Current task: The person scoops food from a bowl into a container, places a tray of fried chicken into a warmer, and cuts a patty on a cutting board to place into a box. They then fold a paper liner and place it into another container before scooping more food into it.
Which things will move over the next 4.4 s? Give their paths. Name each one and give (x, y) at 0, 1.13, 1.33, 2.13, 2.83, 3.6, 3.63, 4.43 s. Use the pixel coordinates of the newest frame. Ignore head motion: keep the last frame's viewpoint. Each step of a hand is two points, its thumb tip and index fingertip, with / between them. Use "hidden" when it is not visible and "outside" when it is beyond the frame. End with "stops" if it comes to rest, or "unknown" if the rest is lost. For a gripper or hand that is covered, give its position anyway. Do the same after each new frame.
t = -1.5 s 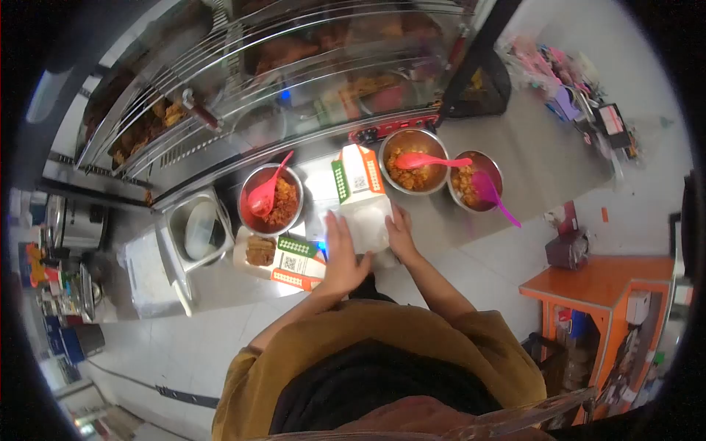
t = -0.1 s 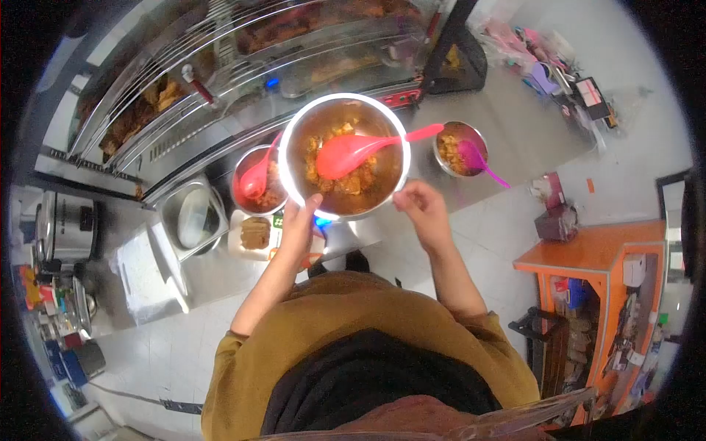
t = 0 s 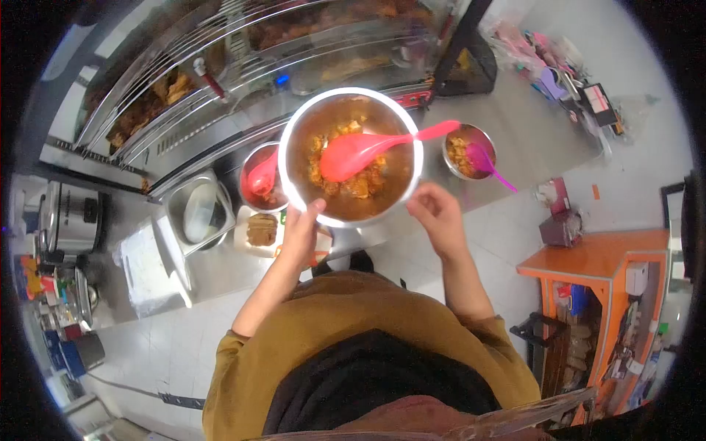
steel mixing bowl: (350, 158) (327, 186) (317, 186) (331, 186) (328, 169) (323, 184) (322, 184) (327, 191)
pink-red plastic serving spoon: (373, 148) (365, 205) (338, 195) (342, 194) (365, 160) (395, 164) (395, 164) (390, 174)
left hand: (319, 201)/(315, 181) (259, 231)/(275, 208) (273, 218)/(264, 193) (298, 198)/(286, 178) (298, 176)/(287, 165) (294, 194)/(284, 185) (294, 194)/(284, 185) (303, 203)/(287, 195)
right hand: (407, 206)/(410, 194) (403, 268)/(397, 236) (384, 216)/(361, 188) (352, 202)/(356, 210) (391, 166)/(387, 172) (419, 162)/(431, 171) (420, 163)/(432, 172) (401, 157)/(409, 157)

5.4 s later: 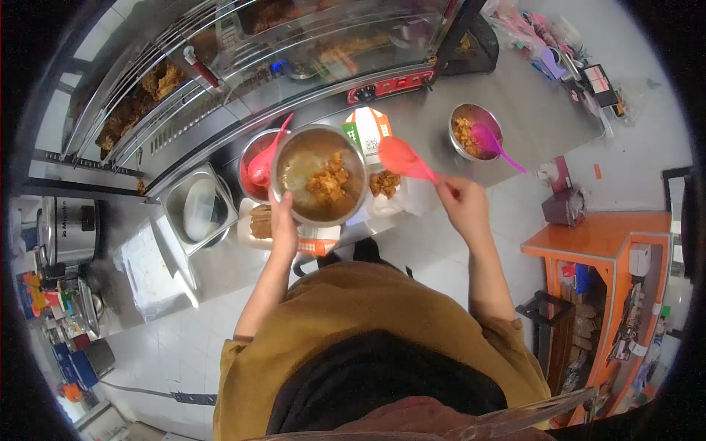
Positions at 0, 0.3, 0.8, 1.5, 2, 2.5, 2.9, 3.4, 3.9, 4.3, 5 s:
steel mixing bowl: (319, 175) (352, 166) (375, 168) (385, 172) (388, 184) (394, 188) (383, 158) (388, 163) (383, 158) (382, 164) (375, 159)
pink-red plastic serving spoon: (410, 163) (353, 181) (390, 154) (395, 180) (395, 180) (403, 163) (407, 143) (403, 184) (409, 174) (403, 192) (387, 159)
left hand: (286, 193)/(280, 180) (317, 180)/(311, 155) (330, 165)/(335, 156) (334, 152)/(353, 151) (335, 153)/(359, 158) (361, 170)/(366, 148) (354, 167)/(349, 125) (367, 186)/(366, 149) (364, 185)/(356, 148) (367, 192)/(355, 156) (331, 165)/(331, 153)
right hand: (440, 187)/(435, 180) (382, 200)/(372, 182) (417, 181)/(414, 162) (425, 197)/(419, 186) (426, 191)/(422, 183) (432, 184)/(427, 173) (430, 167)/(425, 149) (424, 208)/(417, 190) (425, 200)/(420, 184) (429, 223)/(422, 200) (403, 185)/(401, 176)

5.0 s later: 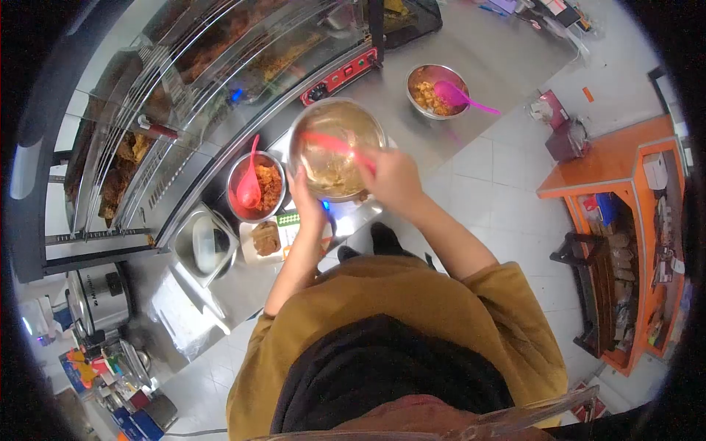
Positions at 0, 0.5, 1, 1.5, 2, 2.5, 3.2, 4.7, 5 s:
steel mixing bowl: (338, 150) (330, 144) (336, 146) (342, 151) (346, 154) (312, 144) (304, 150) (271, 148) (261, 148)
pink-red plastic serving spoon: (338, 147) (337, 161) (340, 120) (342, 157) (328, 146) (326, 153) (317, 148) (370, 150) (374, 176)
left hand: (296, 170)/(297, 159) (275, 159)/(297, 143) (265, 161)/(298, 140) (272, 159)/(307, 145) (287, 162)/(302, 135) (271, 167)/(265, 138) (264, 185)/(256, 145) (237, 185)/(236, 161) (225, 192)/(227, 166)
right hand: (360, 165)/(358, 158) (367, 163)/(365, 154) (373, 140)/(370, 132) (386, 153)/(380, 146) (369, 163)/(364, 153) (359, 177)/(350, 157) (354, 178)/(342, 158) (396, 182)/(393, 166) (397, 197)/(393, 183)

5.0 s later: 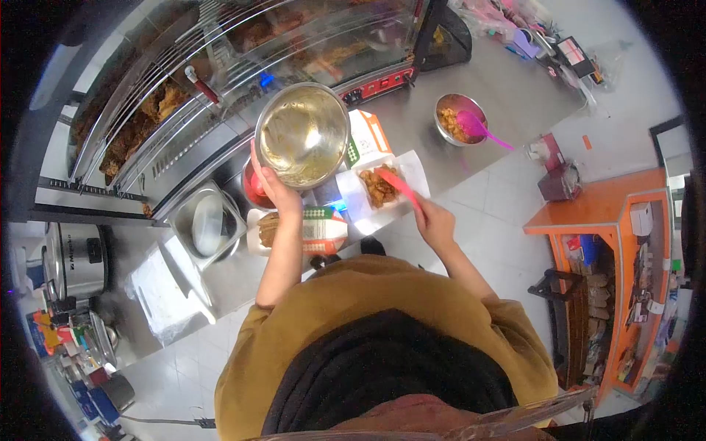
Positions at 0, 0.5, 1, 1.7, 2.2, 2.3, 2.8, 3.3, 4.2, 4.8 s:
steel mixing bowl: (302, 136) (343, 147) (358, 149) (352, 152) (304, 145) (305, 148) (317, 171) (223, 299) (211, 301) (212, 293)
pink-red plastic serving spoon: (399, 185) (395, 156) (370, 163) (368, 174) (402, 184) (400, 183) (345, 176) (227, 286) (225, 294) (226, 288)
white paper liner: (381, 190) (381, 190) (381, 190) (381, 190) (381, 190) (381, 190) (381, 190) (381, 187) (366, 190) (364, 181)
left hand: (259, 170)/(259, 146) (299, 171)/(287, 137) (328, 168)/(313, 137) (322, 179)/(307, 143) (271, 178)/(256, 151) (272, 178)/(259, 153) (263, 186)/(279, 171) (216, 335)/(213, 311) (214, 335)/(209, 309) (214, 328)/(211, 308)
right hand: (417, 208)/(415, 194) (423, 183)/(421, 168) (394, 190)/(388, 180) (387, 205)/(387, 191) (421, 209)/(417, 193) (421, 208)/(420, 192) (417, 165)/(413, 148) (400, 182)/(394, 169) (377, 195)/(367, 174) (364, 205)/(350, 194)

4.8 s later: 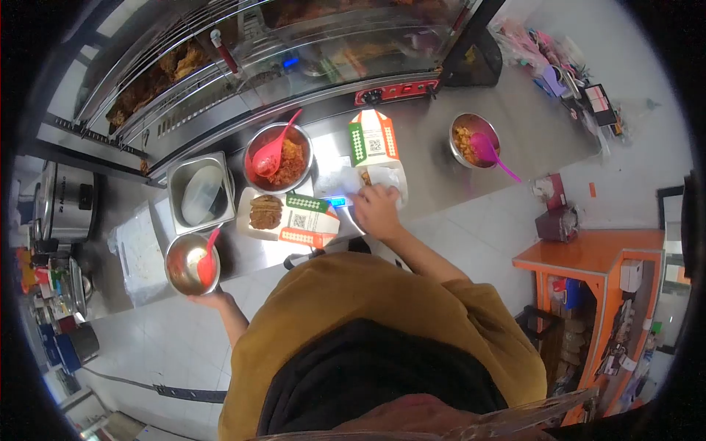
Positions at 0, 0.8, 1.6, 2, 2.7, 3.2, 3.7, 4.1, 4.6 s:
printed takeaway box for chicken pieces: (378, 164) (374, 167) (387, 168) (387, 189) (386, 186) (394, 178) (410, 173) (409, 127) (412, 124)
white paper liner: (366, 182) (383, 190) (389, 186) hidden hidden hidden hidden hidden hidden
left hand: (187, 299)/(188, 278) (182, 284)/(178, 305) (370, 152)/(363, 138) (382, 231)/(385, 225) (386, 203)/(362, 195) (396, 189)/(383, 200) (401, 186)/(384, 175) (391, 194)/(389, 186) (251, 236)/(239, 233)
right hand: (361, 206)/(349, 192) (396, 193)/(399, 172) (414, 143)/(414, 120) (414, 204)/(405, 189) (399, 210)/(402, 196) (407, 200)/(399, 185) (414, 194)/(412, 176) (406, 154)/(404, 137) (327, 236)/(325, 219)

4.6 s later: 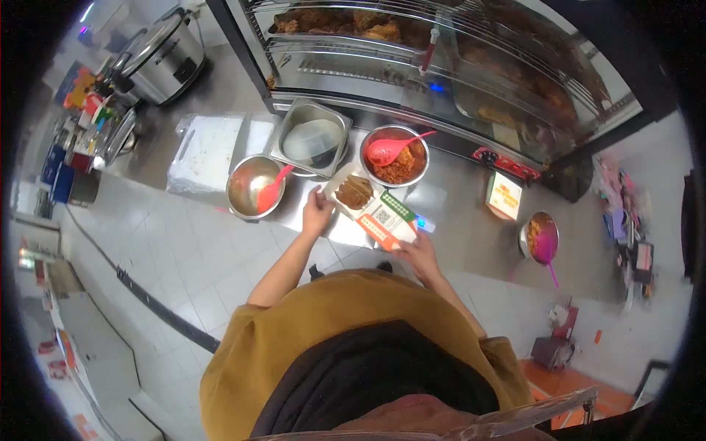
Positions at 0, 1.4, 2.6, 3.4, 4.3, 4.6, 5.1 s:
printed takeaway box with sliced patty: (371, 206) (484, 257) (476, 243) (491, 232) hidden hidden hidden
left hand: (333, 203)/(322, 193) (468, 252)/(482, 247) (473, 254)/(471, 251) (475, 243)/(481, 223) (258, 324)/(261, 326) (204, 332)/(213, 332) (134, 288)/(142, 288)
right hand: (402, 242)/(406, 228) (506, 277)/(505, 257) (482, 270)/(487, 257) (479, 253)/(489, 239) (268, 259)/(278, 265) (203, 274)/(211, 275) (152, 223)/(159, 224)

